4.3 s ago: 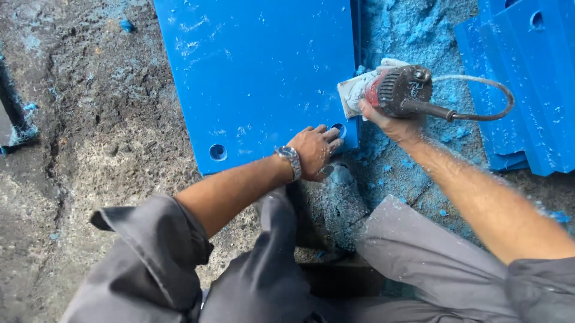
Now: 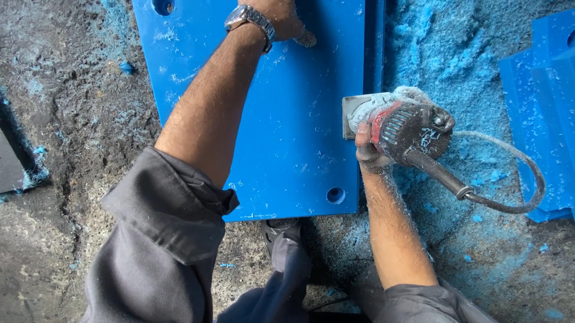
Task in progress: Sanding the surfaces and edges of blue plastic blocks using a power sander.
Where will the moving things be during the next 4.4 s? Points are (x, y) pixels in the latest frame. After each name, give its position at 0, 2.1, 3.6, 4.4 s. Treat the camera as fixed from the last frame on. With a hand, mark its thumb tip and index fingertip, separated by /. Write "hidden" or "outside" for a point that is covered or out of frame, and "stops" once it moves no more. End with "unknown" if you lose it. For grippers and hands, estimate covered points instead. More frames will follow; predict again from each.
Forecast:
red and black corded power sander: (400, 128) (386, 103) (391, 64) (395, 44)
right hand: (361, 128)/(388, 105) (350, 106)/(386, 78) (354, 68)/(391, 41) (355, 50)/(389, 27)

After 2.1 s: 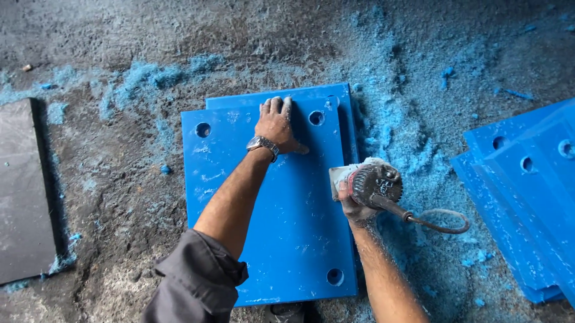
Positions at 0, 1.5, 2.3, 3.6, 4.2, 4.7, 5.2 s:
red and black corded power sander: (368, 185) (368, 158) (369, 146) (371, 128) (369, 122) (370, 127) (367, 177)
blue plastic block with four holes: (268, 199) (266, 195) (265, 194) (266, 191) (267, 192) (267, 199) (258, 217)
left hand: (304, 152)/(286, 96) (305, 152)/(287, 95) (306, 152)/(288, 94) (306, 150)/(289, 93) (305, 150)/(289, 94) (306, 156)/(290, 99) (312, 173)/(293, 124)
right hand: (342, 187)/(366, 168) (343, 161)/(366, 144) (342, 149)/(364, 136) (342, 133)/(365, 119) (342, 127)/(367, 112) (343, 133)/(370, 116) (341, 180)/(364, 161)

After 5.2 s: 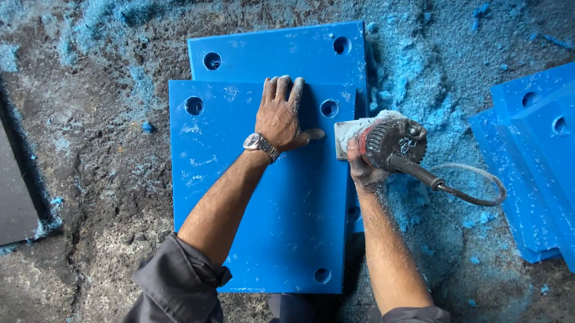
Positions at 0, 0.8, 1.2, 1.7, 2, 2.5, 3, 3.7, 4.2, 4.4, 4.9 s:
red and black corded power sander: (385, 144) (389, 139) (391, 136) (392, 129) (391, 127) (390, 119) (375, 117) (372, 109) (377, 100) (382, 98) (383, 92)
blue plastic block with four holes: (260, 187) (259, 190) (261, 191) (262, 194) (262, 196) (260, 198) (252, 204) (248, 199) (248, 201) (251, 202) (252, 201)
left hand: (320, 137)/(299, 78) (325, 105)/(312, 83) (326, 105)/(313, 84) (327, 107)/(313, 85) (327, 109)/(313, 87) (326, 108)/(313, 88) (321, 113)/(311, 92) (322, 117)/(310, 94) (322, 115)/(311, 93) stops
right hand: (353, 146)/(381, 124) (357, 140)/(384, 119) (358, 137)/(388, 115) (359, 131)/(391, 109) (359, 127)/(392, 106) (357, 122)/(384, 105) (345, 119)/(386, 102) (340, 114)/(376, 95) (345, 107)/(395, 84) (347, 105)/(401, 82) (347, 102)/(393, 78)

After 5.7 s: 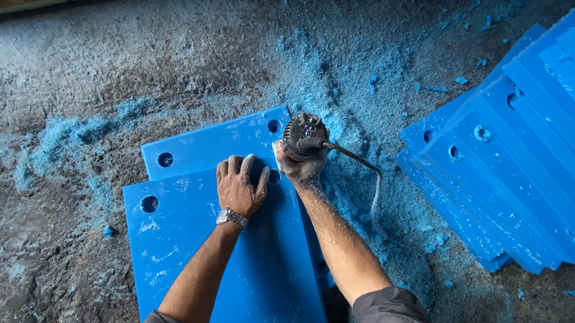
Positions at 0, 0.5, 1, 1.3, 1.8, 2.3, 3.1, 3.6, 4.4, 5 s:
red and black corded power sander: (303, 138) (305, 136) (317, 170) (320, 174) (306, 130) (378, 170) (375, 223) (356, 261) (339, 261) (353, 262)
blue plastic block with four holes: (223, 266) (233, 270) (228, 262) (228, 260) (227, 261) (240, 262) (197, 213) (211, 204) stops
left hand: (266, 171)/(253, 157) (269, 173)/(256, 161) (265, 168)/(251, 156) (265, 169)/(251, 157) (267, 173)/(252, 159) (315, 207)/(288, 174) (278, 253)/(295, 219) (298, 279)/(296, 238) (312, 275)/(303, 236) (315, 272)/(306, 234)
right hand: (284, 150)/(311, 129) (281, 149)/(308, 125) (294, 176)/(313, 155) (297, 182)/(320, 160) (283, 141)/(301, 124) (356, 170)/(383, 154) (351, 227)/(384, 206) (329, 271)/(343, 244) (307, 273)/(331, 236) (324, 271)/(340, 242)

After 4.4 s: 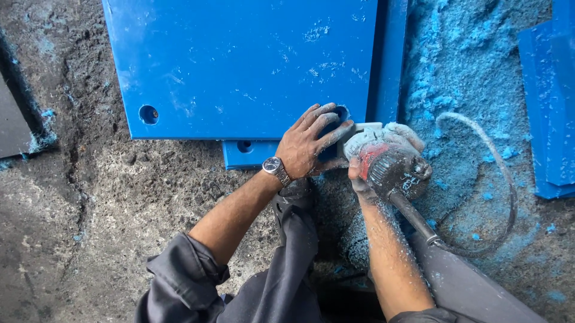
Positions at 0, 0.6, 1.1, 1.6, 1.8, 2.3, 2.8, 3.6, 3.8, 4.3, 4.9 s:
red and black corded power sander: (389, 165) (393, 162) (391, 164) (392, 161) (392, 158) (394, 153) (396, 144) (397, 135) (394, 132) (395, 125) (396, 151)
left hand: (347, 166)/(354, 122) (352, 164)/(359, 121) (348, 167)/(332, 122) (349, 164)/(336, 125) (348, 160)/(336, 126) (348, 156)/(335, 126) (349, 155)/(335, 127) (348, 153)/(337, 127) (349, 152)/(337, 128) (349, 153)/(338, 129) (345, 157)/(338, 128)
right hand: (345, 167)/(389, 132) (357, 161)/(387, 135) (355, 164)/(384, 140) (353, 160)/(378, 135) (355, 160)/(381, 134) (356, 152)/(385, 128) (359, 146)/(392, 123) (362, 135)/(396, 113) (359, 132)/(391, 109) (358, 124)/(393, 103) (356, 150)/(388, 122)

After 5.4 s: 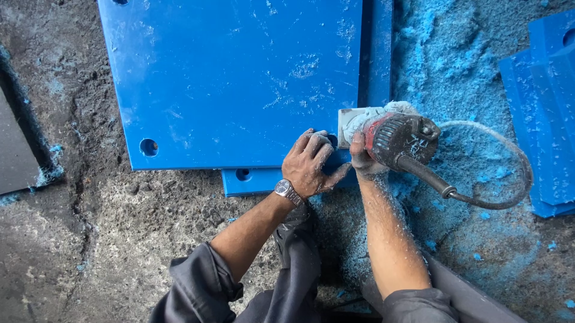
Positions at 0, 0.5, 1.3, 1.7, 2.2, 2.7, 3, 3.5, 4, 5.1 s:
red and black corded power sander: (393, 138) (396, 129) (398, 121) (398, 114) (400, 109) (400, 100) (401, 96) (405, 88) (408, 80) (413, 61)
right hand: (355, 139)/(389, 117) (358, 132)/(394, 109) (360, 123)/(398, 100) (359, 118)/(398, 95) (364, 111)/(402, 90) (363, 104)/(401, 81) (361, 103)/(403, 77) (365, 93)/(409, 71) (367, 87)/(410, 63) (371, 68)/(415, 47)

